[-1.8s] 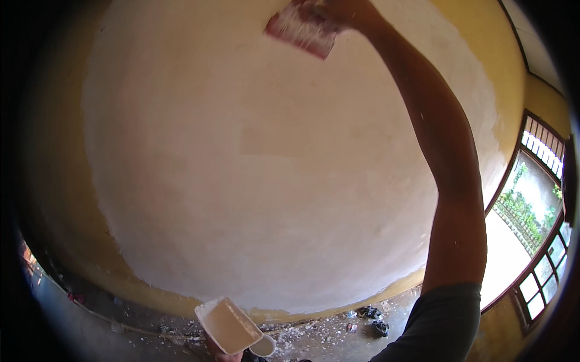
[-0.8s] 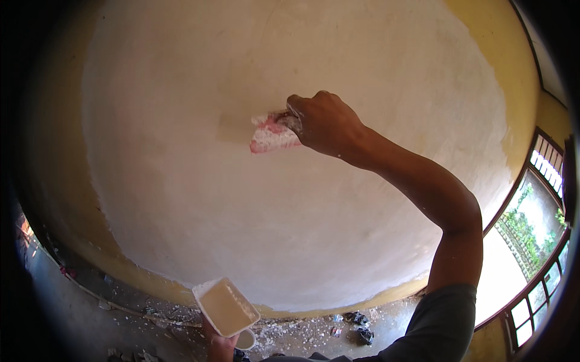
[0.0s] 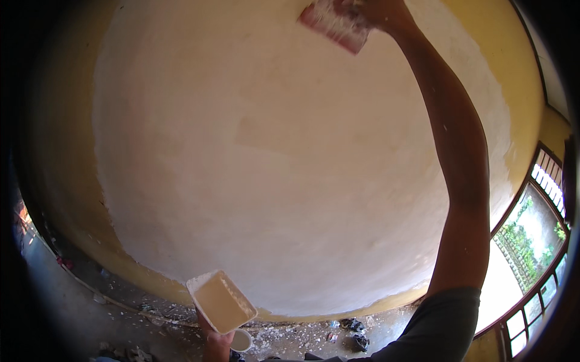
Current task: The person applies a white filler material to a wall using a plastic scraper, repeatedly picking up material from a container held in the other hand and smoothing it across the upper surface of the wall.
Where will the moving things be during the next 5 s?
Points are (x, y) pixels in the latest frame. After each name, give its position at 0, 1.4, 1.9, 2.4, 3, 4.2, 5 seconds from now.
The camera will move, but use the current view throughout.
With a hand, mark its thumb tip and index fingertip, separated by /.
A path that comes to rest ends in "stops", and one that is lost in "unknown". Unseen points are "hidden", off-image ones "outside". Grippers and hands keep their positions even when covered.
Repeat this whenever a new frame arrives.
red plastic scraper: (335, 25) (357, 125) (302, 131) (289, 106) (304, 227) (256, 304) (282, 285)
white rectangular filler container: (222, 302) (212, 301) (215, 302) (215, 302) (225, 298) (255, 305) (249, 283)
left hand: (200, 307)/(211, 295) (189, 302)/(203, 291) (190, 304)/(206, 293) (192, 304)/(207, 293) (203, 287)/(221, 278) (236, 295)/(255, 293) (227, 269)/(246, 267)
right hand: outside/(379, 3) (370, 109)/(380, 107) (324, 111)/(326, 107) (308, 84)/(312, 78) (345, 226)/(336, 213) (262, 298)/(263, 291) (297, 303)/(296, 283)

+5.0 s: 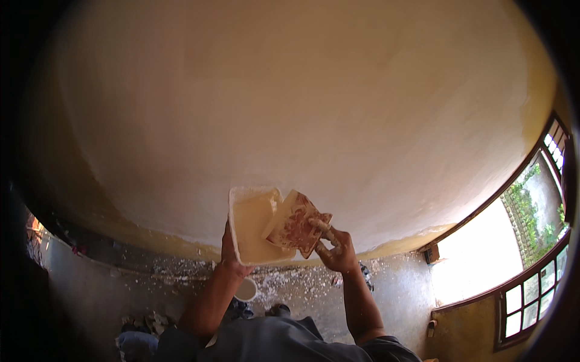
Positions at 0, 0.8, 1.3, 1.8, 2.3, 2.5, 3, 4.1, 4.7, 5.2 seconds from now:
red plastic scraper: (296, 224) outside outside outside outside outside outside outside outside outside
white rectangular filler container: (259, 225) (248, 239) (236, 245) (241, 247) (243, 244) (243, 244) (244, 245) (245, 245) (247, 245) (250, 245)
left hand: (234, 212)/(256, 207) (223, 227)/(241, 220) (210, 238)/(227, 228) (213, 241)/(230, 231) (214, 241)/(230, 229) (215, 240)/(231, 229) (216, 243)/(232, 230) (220, 240)/(235, 230) (222, 239)/(237, 229) (226, 235)/(241, 226)
right hand: (313, 243)/(311, 220) outside unknown

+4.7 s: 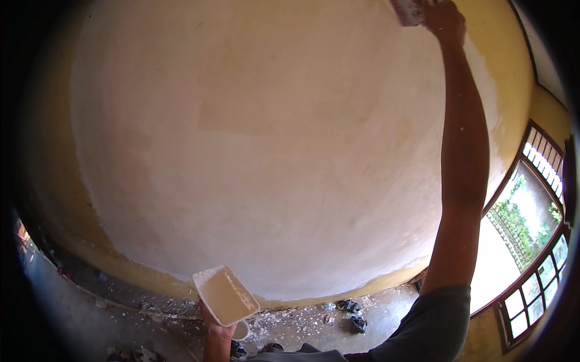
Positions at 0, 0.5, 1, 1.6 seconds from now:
red plastic scraper: (408, 11) (390, 21) (356, 5) (380, 94)
right hand: outside/(418, 2) (400, 27)/(401, 26) (374, 10)/(383, 15) (395, 97)/(402, 102)

